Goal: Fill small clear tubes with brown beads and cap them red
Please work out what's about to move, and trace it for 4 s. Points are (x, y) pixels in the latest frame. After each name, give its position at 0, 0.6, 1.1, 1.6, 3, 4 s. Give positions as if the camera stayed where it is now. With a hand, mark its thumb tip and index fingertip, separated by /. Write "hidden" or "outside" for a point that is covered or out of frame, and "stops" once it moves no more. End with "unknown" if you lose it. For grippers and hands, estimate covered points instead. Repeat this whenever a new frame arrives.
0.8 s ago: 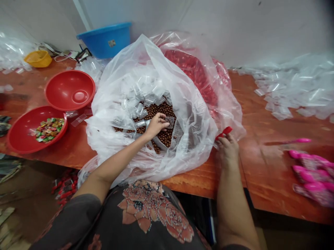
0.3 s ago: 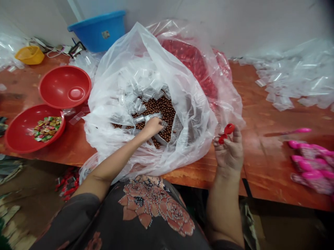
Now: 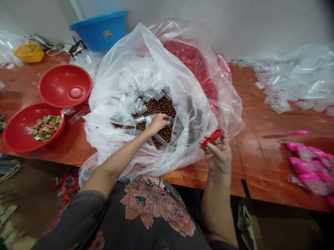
small clear tube: (170, 120) (165, 127) (160, 132) (161, 134) (158, 144) (154, 147)
red flip cap: (212, 138) (184, 127) (165, 129) (176, 132) (160, 136) (155, 140)
left hand: (169, 124)/(171, 121) (165, 131)/(166, 124) (162, 136)/(165, 127) (159, 137)/(164, 129) (158, 126)/(168, 137) (152, 125)/(161, 144)
right hand: (207, 144)/(219, 128) (183, 131)/(185, 118) (170, 133)/(165, 123) (180, 131)/(174, 125) (157, 149)/(159, 131) (149, 157)/(155, 133)

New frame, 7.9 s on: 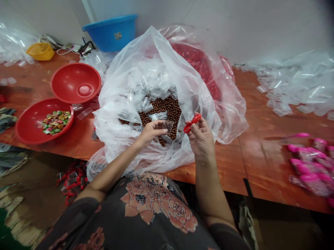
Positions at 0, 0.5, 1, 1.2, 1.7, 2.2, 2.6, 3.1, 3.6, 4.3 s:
small clear tube: (166, 127) (162, 133) (165, 134) (165, 134) (164, 137) (164, 138) (164, 139) (164, 141) (163, 145) (161, 144)
red flip cap: (192, 124) (170, 126) (177, 128) (175, 132) (172, 133) (171, 134) (171, 134) (171, 137) (166, 137) (164, 137)
left hand: (170, 132)/(169, 124) (167, 138)/(171, 129) (166, 138)/(170, 130) (167, 139)/(171, 131) (168, 141)/(171, 133) (168, 143)/(170, 134) (168, 143)/(170, 136) (168, 144)/(170, 136) (165, 128)/(171, 131) (158, 124)/(171, 133)
right hand: (191, 124)/(195, 115) (174, 130)/(174, 125) (176, 133)/(178, 121) (175, 136)/(172, 125) (164, 145)/(170, 127) (173, 138)/(171, 131) (173, 138)/(171, 132) (164, 148)/(170, 133) (160, 150)/(164, 135) (160, 148)/(164, 130)

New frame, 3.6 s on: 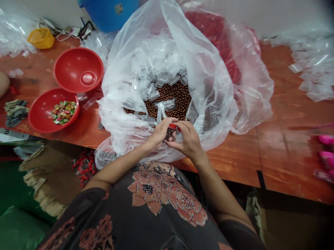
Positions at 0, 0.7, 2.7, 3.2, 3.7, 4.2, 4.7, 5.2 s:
small clear tube: (170, 134) (168, 133) (93, 126) stops
red flip cap: (174, 126) (171, 125) (96, 121) stops
small clear tube: hidden hidden (174, 105) (183, 104) (181, 106) (172, 111) (178, 115) (177, 122)
red flip cap: hidden hidden hidden hidden (238, 117) (247, 121) (210, 114) (187, 117)
left hand: (172, 116)/(179, 119) (165, 112)/(179, 121) (174, 106)/(174, 102) (186, 105)/(184, 102) (185, 107)/(182, 103) (175, 111)/(174, 106) (184, 117)/(182, 111) (181, 123)/(182, 117)

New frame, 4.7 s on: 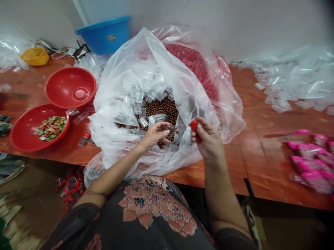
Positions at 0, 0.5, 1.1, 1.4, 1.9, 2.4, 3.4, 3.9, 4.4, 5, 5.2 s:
small clear tube: (167, 130) (166, 136) (164, 138) (164, 139) (163, 147) (160, 146) (80, 127) (85, 131) stops
red flip cap: (195, 128) (174, 132) (169, 133) (169, 134) (162, 140) (161, 139) (85, 126) hidden hidden hidden hidden
small clear tube: (143, 122) (143, 122) (143, 122) (143, 122) (143, 122) (143, 122) (143, 122) (145, 119) (166, 131) (173, 120) (173, 119)
red flip cap: hidden hidden hidden hidden hidden hidden hidden hidden (220, 128) (230, 137) (229, 140)
left hand: (171, 132)/(170, 126) (169, 138)/(170, 132) (168, 139)/(169, 134) (167, 136)/(167, 133) (161, 131)/(169, 129) (158, 125)/(170, 131) (87, 123)/(87, 119) (149, 123)/(144, 116) (167, 130)/(167, 132) (174, 123)/(175, 122) (176, 121)/(175, 119)
right hand: (198, 126)/(198, 119) (177, 131)/(172, 127) (170, 138)/(167, 127) (162, 147)/(166, 128) (159, 154)/(162, 135) (156, 155)/(160, 134) unknown

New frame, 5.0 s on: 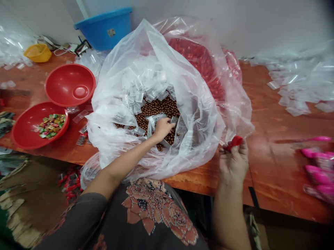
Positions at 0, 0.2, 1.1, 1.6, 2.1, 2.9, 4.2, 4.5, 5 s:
small clear tube: (173, 122) (174, 120) (164, 123) (166, 127) (168, 135) (162, 141) (162, 150) (158, 154) (155, 150)
red flip cap: (234, 142) (233, 146) (202, 160) (184, 146) (183, 135) (175, 139) (165, 140) (160, 146) (161, 145)
left hand: (175, 124)/(175, 124) (176, 122)/(176, 120) (168, 125)/(164, 119) (169, 130)/(169, 125) (171, 138)/(172, 131) (165, 145)/(169, 137) (161, 135)/(168, 136) (159, 135)/(165, 134) (153, 132)/(167, 131)
right hand: (232, 145)/(241, 140) (227, 149)/(239, 143) (207, 144)/(198, 145) (186, 151)/(188, 142) (188, 137)/(187, 131) (179, 139)/(173, 135) (159, 155)/(162, 136) (155, 160)/(156, 140) (174, 135)/(172, 133)

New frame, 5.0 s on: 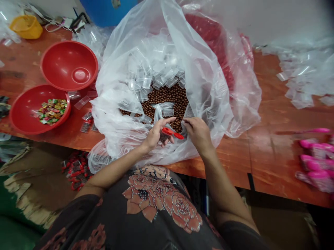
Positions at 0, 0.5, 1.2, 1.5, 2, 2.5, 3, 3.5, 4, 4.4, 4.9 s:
small clear tube: (164, 137) (167, 138) (166, 138) (165, 139) (153, 124) (155, 125) (165, 126) (158, 122) (163, 127) (162, 127) (163, 132)
red flip cap: (170, 133) (171, 131) (169, 129) (168, 131) (158, 114) (161, 113) (171, 117) (161, 113) (168, 118) (169, 119) (166, 123)
left hand: (163, 119)/(176, 119) (165, 117)/(178, 118) (169, 116)/(177, 134) (168, 124)/(170, 137) (150, 108)/(163, 111) (153, 107)/(166, 112) (164, 110)/(173, 118) (153, 111)/(165, 116) (165, 115)/(169, 120) (163, 112)/(169, 121) (163, 113)/(168, 128)
right hand: (182, 123)/(180, 121) (178, 137)/(177, 125) (161, 146)/(170, 122) (160, 147)/(166, 125) (177, 117)/(174, 117) (178, 121)/(177, 122) (179, 116)/(176, 114) (173, 124)/(172, 126) (170, 119)/(167, 115) (171, 126)/(178, 110) (159, 138)/(167, 118)

